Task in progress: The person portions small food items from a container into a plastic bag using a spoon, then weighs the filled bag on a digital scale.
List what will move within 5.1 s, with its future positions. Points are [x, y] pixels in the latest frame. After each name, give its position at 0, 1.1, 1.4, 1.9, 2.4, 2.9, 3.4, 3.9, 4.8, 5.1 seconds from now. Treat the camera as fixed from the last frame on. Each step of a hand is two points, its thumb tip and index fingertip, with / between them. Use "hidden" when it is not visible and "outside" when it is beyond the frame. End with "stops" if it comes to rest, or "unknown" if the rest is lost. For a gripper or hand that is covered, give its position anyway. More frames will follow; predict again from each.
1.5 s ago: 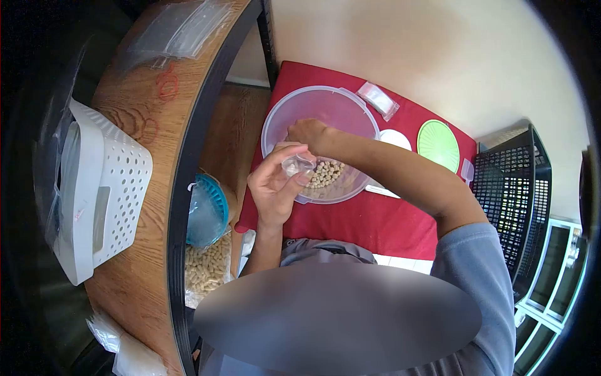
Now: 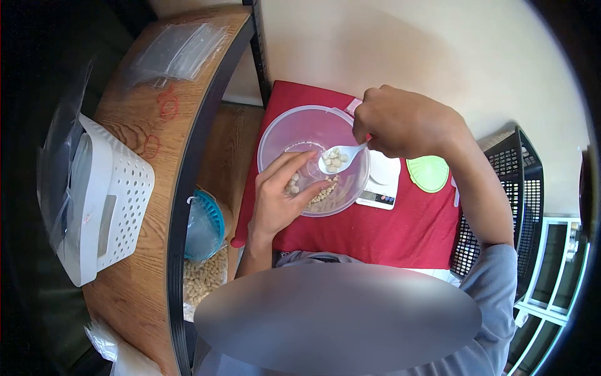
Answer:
white plastic spoon: [344, 155] [346, 161] [365, 112] [328, 163] [313, 185] [318, 172] [352, 142] [373, 140] hidden hidden
small clear bag of nuts: [300, 180] [314, 175] [312, 168] [303, 166] [300, 163] [279, 158] [310, 164] [314, 167] [340, 186] [399, 184]
left hand: [323, 186]/[316, 152] [334, 181]/[326, 149] [322, 175]/[312, 143] [312, 165]/[300, 137] [309, 164]/[300, 138] [288, 159]/[269, 131] [323, 170]/[309, 137] [328, 170]/[312, 136] [337, 171]/[345, 143] [344, 171]/[345, 145]
right hand: [381, 137]/[373, 136] [381, 144]/[384, 148] [404, 95]/[402, 97] [320, 143]/[319, 139] [301, 174]/[298, 169] [337, 159]/[332, 158] [384, 124]/[372, 119] [410, 126]/[408, 130] [348, 193]/[351, 179] [412, 177]/[415, 172]

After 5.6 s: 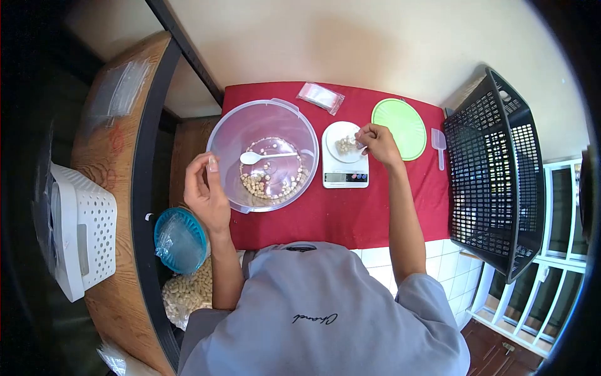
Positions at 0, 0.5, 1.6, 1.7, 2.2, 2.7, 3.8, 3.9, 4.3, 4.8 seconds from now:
clear round plastic container: [263, 155] [262, 156] [293, 178] [293, 178] [288, 175] [287, 173] [259, 151] stops
white plastic spoon: [261, 157] [261, 157] [270, 179] [270, 179] [265, 182] [284, 178] [281, 136] [278, 139] stops
left hand: [212, 163]/[210, 156] [218, 171]/[208, 158] [265, 207]/[245, 176] [265, 207]/[245, 177] [253, 205]/[233, 173] [250, 202]/[233, 171] [352, 199]/[353, 188] [362, 172]/[358, 155] [365, 147]/[351, 118] [358, 144]/[353, 131]
right hand: [357, 135]/[356, 136] [386, 147]/[385, 146] [283, 164]/[283, 162] [284, 164]/[284, 162] [279, 172]/[280, 171] [288, 161]/[289, 160] [320, 123]/[313, 121] [317, 127]/[310, 124] [314, 131]/[309, 127] [311, 131]/[304, 125]

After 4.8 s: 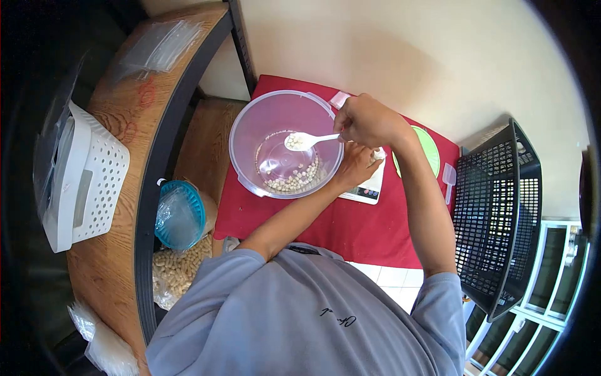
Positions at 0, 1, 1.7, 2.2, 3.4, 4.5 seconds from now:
white plastic spoon: [310, 139] [304, 142] [316, 137] [309, 138] [329, 131] [279, 161]
small clear bag of nuts: [377, 153] [304, 220] [258, 158] [275, 156] [265, 155] [317, 185]
left hand: [379, 162]/[377, 149] [304, 236]/[326, 211] [273, 161]/[264, 141] [298, 162]/[283, 136] [274, 155]/[272, 139] [300, 150]/[339, 182]
right hand: [345, 138]/[339, 131] [342, 140]/[337, 136] [361, 130]/[350, 124] [358, 118]/[342, 114] [373, 129]/[364, 121] [335, 182]/[335, 168]

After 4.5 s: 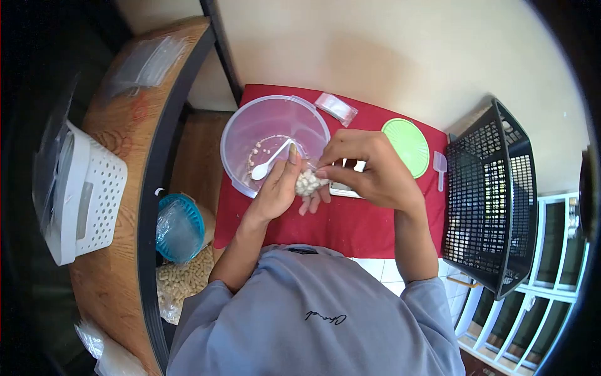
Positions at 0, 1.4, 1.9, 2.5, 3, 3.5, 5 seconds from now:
small clear bag of nuts: [309, 181] [358, 152] [358, 152] [352, 186] [342, 191] [367, 153] [357, 155]
left hand: [289, 147]/[329, 175] [316, 221]/[304, 225] [311, 222]/[299, 224] [353, 166]/[349, 162] [348, 177]/[349, 175] [316, 182]/[320, 171] [266, 193]/[271, 183]
right hand: [324, 174]/[323, 161] [383, 163]/[380, 165] [371, 152]/[372, 154] [369, 180]/[373, 176] [358, 181]/[364, 170] [378, 152]/[375, 150] [369, 151]/[368, 151]

